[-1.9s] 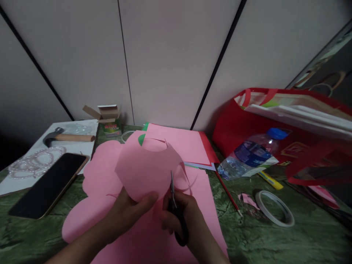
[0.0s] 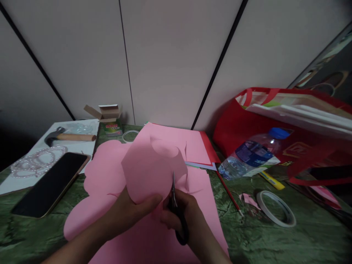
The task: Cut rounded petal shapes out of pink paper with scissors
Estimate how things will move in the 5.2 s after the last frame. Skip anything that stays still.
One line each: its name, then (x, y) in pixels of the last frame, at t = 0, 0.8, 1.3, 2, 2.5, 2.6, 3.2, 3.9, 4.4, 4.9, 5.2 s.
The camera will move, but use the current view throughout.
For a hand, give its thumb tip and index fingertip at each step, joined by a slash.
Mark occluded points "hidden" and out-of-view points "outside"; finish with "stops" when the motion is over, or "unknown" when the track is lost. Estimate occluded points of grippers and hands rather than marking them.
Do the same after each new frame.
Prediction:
left hand: (159, 193)/(160, 190) (158, 192)/(157, 190) (156, 185)/(152, 198) (163, 192)/(158, 194) (162, 193)/(163, 183) (161, 193)/(162, 183) (159, 193)/(159, 186) (160, 189)/(160, 200) (160, 190)/(162, 184) (162, 192)/(164, 183) (161, 192)/(165, 183)

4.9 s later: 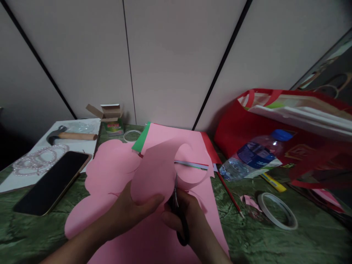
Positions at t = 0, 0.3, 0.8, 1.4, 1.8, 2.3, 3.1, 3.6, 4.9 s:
left hand: (163, 192)/(166, 183) (163, 192)/(167, 183) (164, 193)/(164, 186) (160, 191)/(150, 199) (158, 190)/(152, 193) (158, 183)/(159, 187) (164, 193)/(166, 178) (162, 192)/(162, 184) (160, 185)/(154, 197)

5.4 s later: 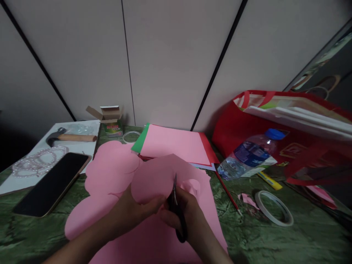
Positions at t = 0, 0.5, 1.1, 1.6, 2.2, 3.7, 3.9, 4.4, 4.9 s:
left hand: (163, 194)/(163, 187) (164, 195)/(166, 185) (161, 194)/(160, 186) (160, 194)/(159, 191) (159, 193)/(156, 194) (164, 192)/(160, 188) (164, 192)/(159, 187) (162, 193)/(160, 189) (163, 196)/(160, 193)

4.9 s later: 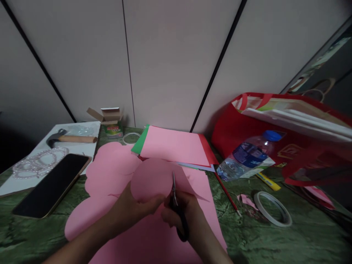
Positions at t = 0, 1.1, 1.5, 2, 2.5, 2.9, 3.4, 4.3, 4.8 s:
left hand: (163, 196)/(160, 193) (161, 194)/(155, 205) (164, 199)/(162, 203) (163, 199)/(159, 207) (160, 197)/(155, 208) (160, 194)/(151, 208) (157, 183)/(150, 202) (161, 197)/(152, 212) (160, 195)/(152, 212)

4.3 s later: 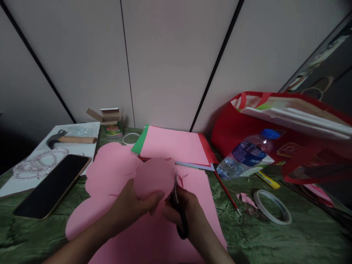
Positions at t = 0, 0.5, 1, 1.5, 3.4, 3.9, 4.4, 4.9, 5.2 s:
black-handled scissors: (177, 202) (177, 201) (178, 201) (178, 201) (227, 179) (268, 192) (317, 207) (212, 182) (207, 184)
pink paper scrap with cut-out holes: hidden hidden hidden hidden (190, 172) (228, 189) (274, 210) stops
left hand: (161, 196)/(152, 211) (160, 194)/(151, 211) (159, 190)/(150, 206) (157, 186)/(149, 200) (159, 197)/(163, 176) (162, 239)/(172, 193) outside/(178, 216) outside/(176, 210) outside/(176, 208)
right hand: (159, 210)/(167, 205) (159, 209)/(168, 206) (160, 209)/(168, 206) (160, 208)/(169, 208) (218, 179)/(213, 168) unknown

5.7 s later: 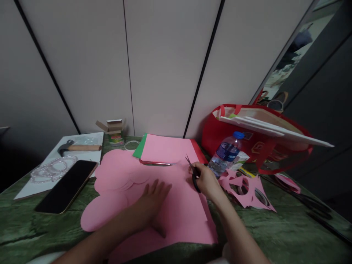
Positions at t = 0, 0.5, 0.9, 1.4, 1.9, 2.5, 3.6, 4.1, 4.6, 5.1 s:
black-handled scissors: (193, 171) (292, 178) (206, 166) (190, 170) (184, 171) (170, 187) (172, 183) (171, 183) (176, 181) (180, 181)
large pink paper sheet: (169, 203) (231, 129) (171, 148) (132, 155) (124, 160) (98, 167) (117, 174) (131, 175) (144, 160) (147, 160)
left hand: (164, 237)/(169, 188) (157, 207)/(151, 171) (159, 178)/(164, 159) (154, 167)/(156, 168) (159, 173)/(155, 174) (139, 161)/(142, 164) (149, 171)/(150, 178) (155, 177)/(156, 188) (153, 181)/(153, 187) (160, 178)/(164, 190)
right hand: (189, 179)/(189, 172) (261, 157)/(286, 145) (196, 160)/(204, 158) (180, 168)/(186, 164) (172, 173)/(178, 165) (157, 194)/(161, 185) (159, 190)/(162, 184) (158, 184)/(164, 184) (163, 182)/(168, 180) (162, 184)/(168, 177)

